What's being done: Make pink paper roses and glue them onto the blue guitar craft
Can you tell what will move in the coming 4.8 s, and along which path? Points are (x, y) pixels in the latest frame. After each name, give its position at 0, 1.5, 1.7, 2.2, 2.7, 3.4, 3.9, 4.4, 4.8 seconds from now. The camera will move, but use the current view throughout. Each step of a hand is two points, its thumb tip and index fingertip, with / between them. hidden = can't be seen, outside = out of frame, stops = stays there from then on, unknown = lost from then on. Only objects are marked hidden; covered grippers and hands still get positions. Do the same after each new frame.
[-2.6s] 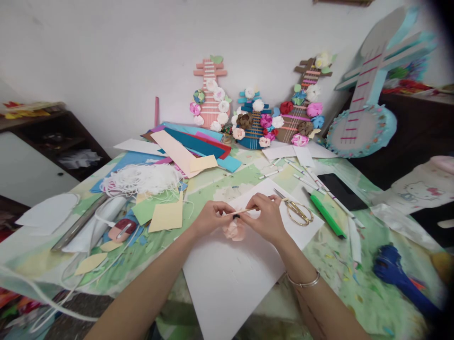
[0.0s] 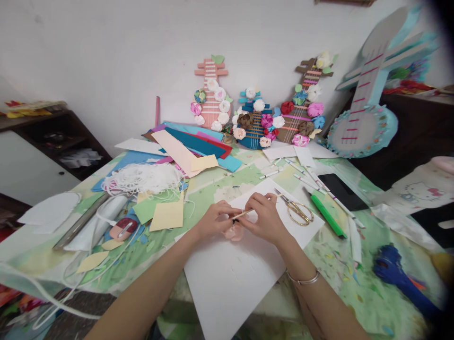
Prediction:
pale pink paper rose: (235, 230) (238, 209) (237, 208) (236, 207) (234, 209) (232, 211) (232, 209) (230, 210) (231, 212)
left hand: (235, 220)/(244, 214) (233, 213)/(236, 212) (233, 213)/(235, 209) (235, 210)/(230, 211) (232, 212)/(225, 214) (233, 210)/(221, 215) (226, 211)/(222, 216) stops
right hand: (241, 215)/(248, 214) (243, 208)/(250, 210) (242, 209)/(250, 210) (241, 209)/(249, 209) (239, 210)/(246, 210) (238, 211)/(243, 208) (237, 211)/(240, 204) (236, 212)/(241, 203) (235, 212)/(239, 207)

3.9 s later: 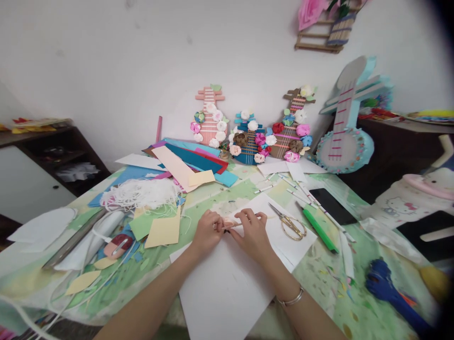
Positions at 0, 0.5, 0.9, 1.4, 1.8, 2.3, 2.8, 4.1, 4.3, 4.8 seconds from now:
right hand: (232, 227)/(235, 219) (231, 227)/(236, 218) (230, 227)/(234, 222) (229, 229)/(233, 223) (229, 230)/(233, 222) (229, 230)/(233, 222) (230, 229)/(233, 222) (230, 229)/(231, 229) (230, 229)/(231, 229) (230, 229)/(235, 222)

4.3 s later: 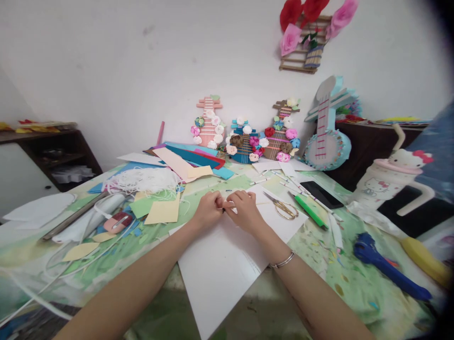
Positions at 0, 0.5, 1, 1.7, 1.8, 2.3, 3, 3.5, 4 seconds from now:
pale pink paper rose: (226, 205) (226, 205) (225, 205) (221, 201) (220, 203) (227, 210) (229, 218) (234, 214) (232, 214)
thin wooden stick: (231, 205) (231, 204) (231, 204) (226, 200) (229, 200) (239, 194) stops
left hand: (220, 209)/(218, 207) (219, 208)/(218, 207) (222, 206)/(219, 206) (231, 203)/(226, 195) (230, 202)/(225, 194) (234, 213)/(232, 198) (235, 204)/(233, 207) (234, 206)/(230, 207) (232, 201)/(229, 203)
right hand: (228, 205)/(229, 206) (228, 206)/(233, 202) (229, 205)/(232, 203) (243, 202)/(234, 199) (252, 202)/(243, 203) (236, 201)/(233, 199) (238, 202)/(239, 204) (234, 204)/(236, 204) (239, 204)/(235, 204)

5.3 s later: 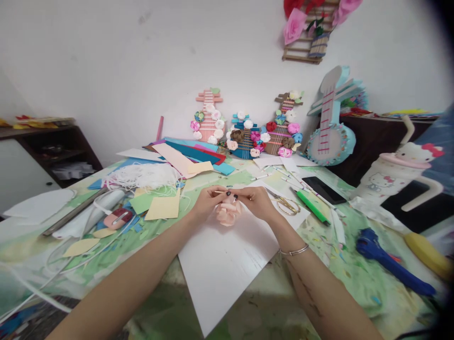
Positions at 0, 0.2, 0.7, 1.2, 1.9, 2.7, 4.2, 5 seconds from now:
pale pink paper rose: (228, 212) (228, 212) (227, 211) (230, 209) (233, 204) (231, 199) (233, 196) (234, 204)
thin wooden stick: (231, 192) (231, 194) (231, 195) (232, 196) (232, 196) (233, 196) (244, 200) (251, 202)
right hand: (238, 196)/(229, 190) (239, 196)/(234, 196) (237, 195)/(239, 200) (237, 195)/(240, 199) (235, 195)/(242, 200) (234, 196)/(241, 200) stops

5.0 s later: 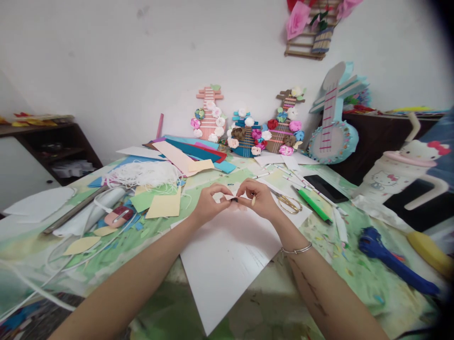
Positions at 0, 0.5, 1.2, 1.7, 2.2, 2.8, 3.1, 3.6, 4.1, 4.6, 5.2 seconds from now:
pale pink paper rose: (236, 202) (237, 201) (234, 201) (232, 207) (231, 214) (231, 211) (232, 207) (234, 205) stops
thin wooden stick: (253, 200) (254, 201) (246, 198) (233, 196) (235, 194) (238, 191) (240, 189) (240, 192) (240, 194) stops
right hand: (237, 197)/(239, 198) (239, 198)/(239, 197) (241, 191)/(242, 191) (237, 193)/(235, 191) (238, 191)/(239, 194) (238, 188)/(247, 197) (240, 187)/(246, 196) (237, 189)/(248, 196) (236, 191)/(247, 194) stops

